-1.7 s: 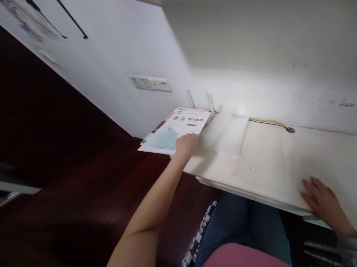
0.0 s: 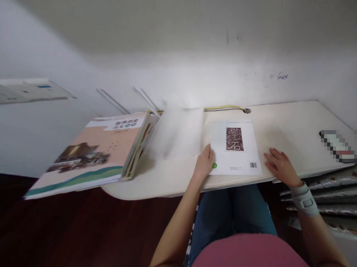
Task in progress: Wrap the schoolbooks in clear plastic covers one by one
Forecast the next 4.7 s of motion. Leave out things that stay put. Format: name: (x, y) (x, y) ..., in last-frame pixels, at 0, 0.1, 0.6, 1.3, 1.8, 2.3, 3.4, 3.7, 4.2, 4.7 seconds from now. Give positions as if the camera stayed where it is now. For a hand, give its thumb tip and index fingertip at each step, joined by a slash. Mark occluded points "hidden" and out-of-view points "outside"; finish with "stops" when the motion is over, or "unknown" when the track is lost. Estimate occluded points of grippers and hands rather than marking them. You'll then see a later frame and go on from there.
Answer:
white and teal calligraphy workbook: (235, 148) (236, 149) (238, 151) (225, 152) (226, 153) (222, 151) (209, 153) (215, 151) (223, 150) (224, 150)
left hand: (212, 151)/(213, 145) (213, 153)/(213, 146) (201, 161)/(201, 151) (175, 161)/(181, 155) (210, 164)/(205, 155) (204, 162)/(204, 156) (207, 166)/(210, 150) (246, 172)/(242, 153) (265, 172)/(259, 157) (269, 170)/(263, 155)
right hand: (267, 163)/(265, 155) (269, 163)/(265, 155) (256, 171)/(255, 158) (238, 179)/(240, 161) (238, 179)/(240, 161) (237, 180)/(240, 159) (228, 176)/(226, 159) (243, 161)/(242, 148) (265, 173)/(265, 159) (264, 175)/(269, 157)

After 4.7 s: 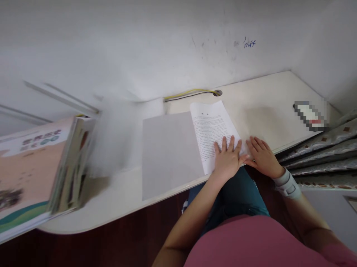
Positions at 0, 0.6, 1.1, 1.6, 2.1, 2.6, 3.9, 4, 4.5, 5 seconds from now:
left hand: (248, 155)/(240, 141) (252, 158)/(242, 143) (254, 162)/(243, 145) (230, 120)/(224, 110) (233, 125)/(228, 118) (235, 122)/(226, 112) unknown
right hand: (243, 161)/(247, 142) (245, 160)/(248, 140) (245, 159)/(244, 142) (242, 161)/(243, 144) (242, 161)/(242, 144) (242, 161)/(242, 144) (230, 119)/(232, 109) (230, 121)/(231, 110) (241, 135)/(238, 123) (247, 166)/(247, 149)

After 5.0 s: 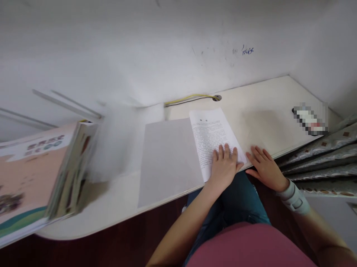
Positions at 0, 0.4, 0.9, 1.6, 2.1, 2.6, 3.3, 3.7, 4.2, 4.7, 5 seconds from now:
white and teal calligraphy workbook: (197, 151) (196, 149) (197, 150) (196, 149) (197, 150) (198, 150) (200, 149) (201, 150) stops
left hand: (241, 163)/(235, 149) (242, 159)/(235, 148) (243, 159)/(235, 148) (243, 160)/(235, 148) (243, 160)/(235, 148) (245, 157)/(238, 146) (243, 161)/(234, 146) (246, 161)/(238, 146) (248, 163)/(242, 146) (237, 153)/(228, 139) (227, 153)/(223, 137)
right hand: (246, 171)/(246, 154) (244, 173)/(244, 155) (245, 174)/(244, 155) (243, 172)/(244, 153) (242, 166)/(245, 149) (245, 169)/(245, 150) (257, 158)/(260, 143) (257, 158)/(260, 143) (257, 158)/(260, 143) (255, 155)/(253, 143) (257, 154)/(255, 144)

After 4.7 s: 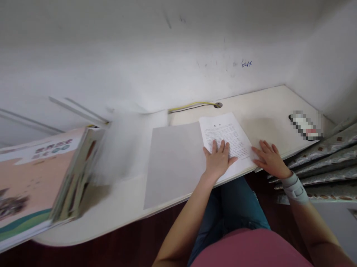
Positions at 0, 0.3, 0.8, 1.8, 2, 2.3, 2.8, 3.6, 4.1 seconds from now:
white and teal calligraphy workbook: (204, 153) (205, 153) (205, 153) (210, 151) (210, 151) (212, 151) stops
left hand: (237, 157)/(228, 144) (228, 157)/(224, 142) (163, 167)/(150, 158) (157, 168)/(151, 160) (157, 169)/(154, 161) (157, 168)/(155, 161) (155, 169)/(155, 162) (156, 170)/(154, 162) (153, 171)/(153, 162)
right hand: (254, 159)/(252, 148) (257, 158)/(254, 149) (222, 167)/(224, 152) (226, 166)/(232, 150) (226, 166)/(232, 150) (227, 165)/(233, 149) (225, 166)/(230, 149) (222, 170)/(226, 151) (224, 167)/(228, 149)

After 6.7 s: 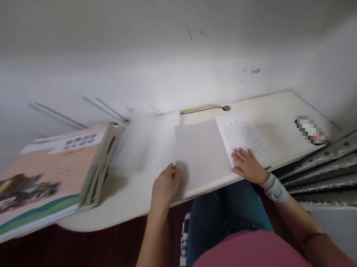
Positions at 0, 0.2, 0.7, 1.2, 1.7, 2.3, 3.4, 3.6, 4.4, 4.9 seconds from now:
white and teal calligraphy workbook: (223, 147) (223, 147) (242, 139) (248, 139) (246, 140) (249, 141) (242, 141) (240, 142) (238, 144) (236, 146)
clear plastic book cover: (219, 148) (219, 148) (219, 148) (219, 148) (219, 148) (219, 148) (219, 148) (219, 148) (211, 153) (210, 154)
left hand: (176, 170)/(174, 165) (182, 170)/(179, 167) (244, 128)/(245, 128) (231, 159)/(224, 151) (231, 159)/(225, 150) (235, 152)/(239, 157) (206, 162)/(198, 150) (204, 165)/(194, 152) (201, 162)/(190, 152) (202, 163)/(193, 152)
right hand: (233, 170)/(231, 155) (231, 171)/(231, 156) (275, 128)/(254, 127) (272, 146)/(264, 139) (263, 138)/(262, 140) (248, 148)/(239, 139) (222, 164)/(218, 153) (219, 166)/(214, 156) (216, 172)/(213, 160) (212, 181)/(211, 165)

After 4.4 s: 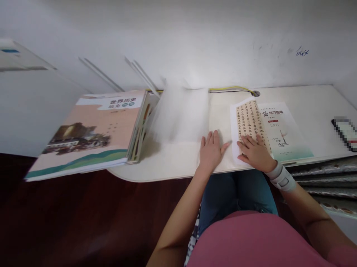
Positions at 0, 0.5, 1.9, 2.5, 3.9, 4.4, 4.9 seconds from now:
left hand: (227, 143)/(216, 132) (228, 144)/(219, 132) (227, 130)/(225, 128) (226, 115)/(224, 116) (229, 153)/(225, 143) (234, 158)/(231, 146) (223, 153)/(226, 144)
right hand: (239, 155)/(238, 143) (236, 163)/(235, 148) (229, 130)/(228, 118) (229, 130)/(228, 118) (232, 141)/(230, 134) (230, 137)/(228, 127) (242, 163)/(234, 159)

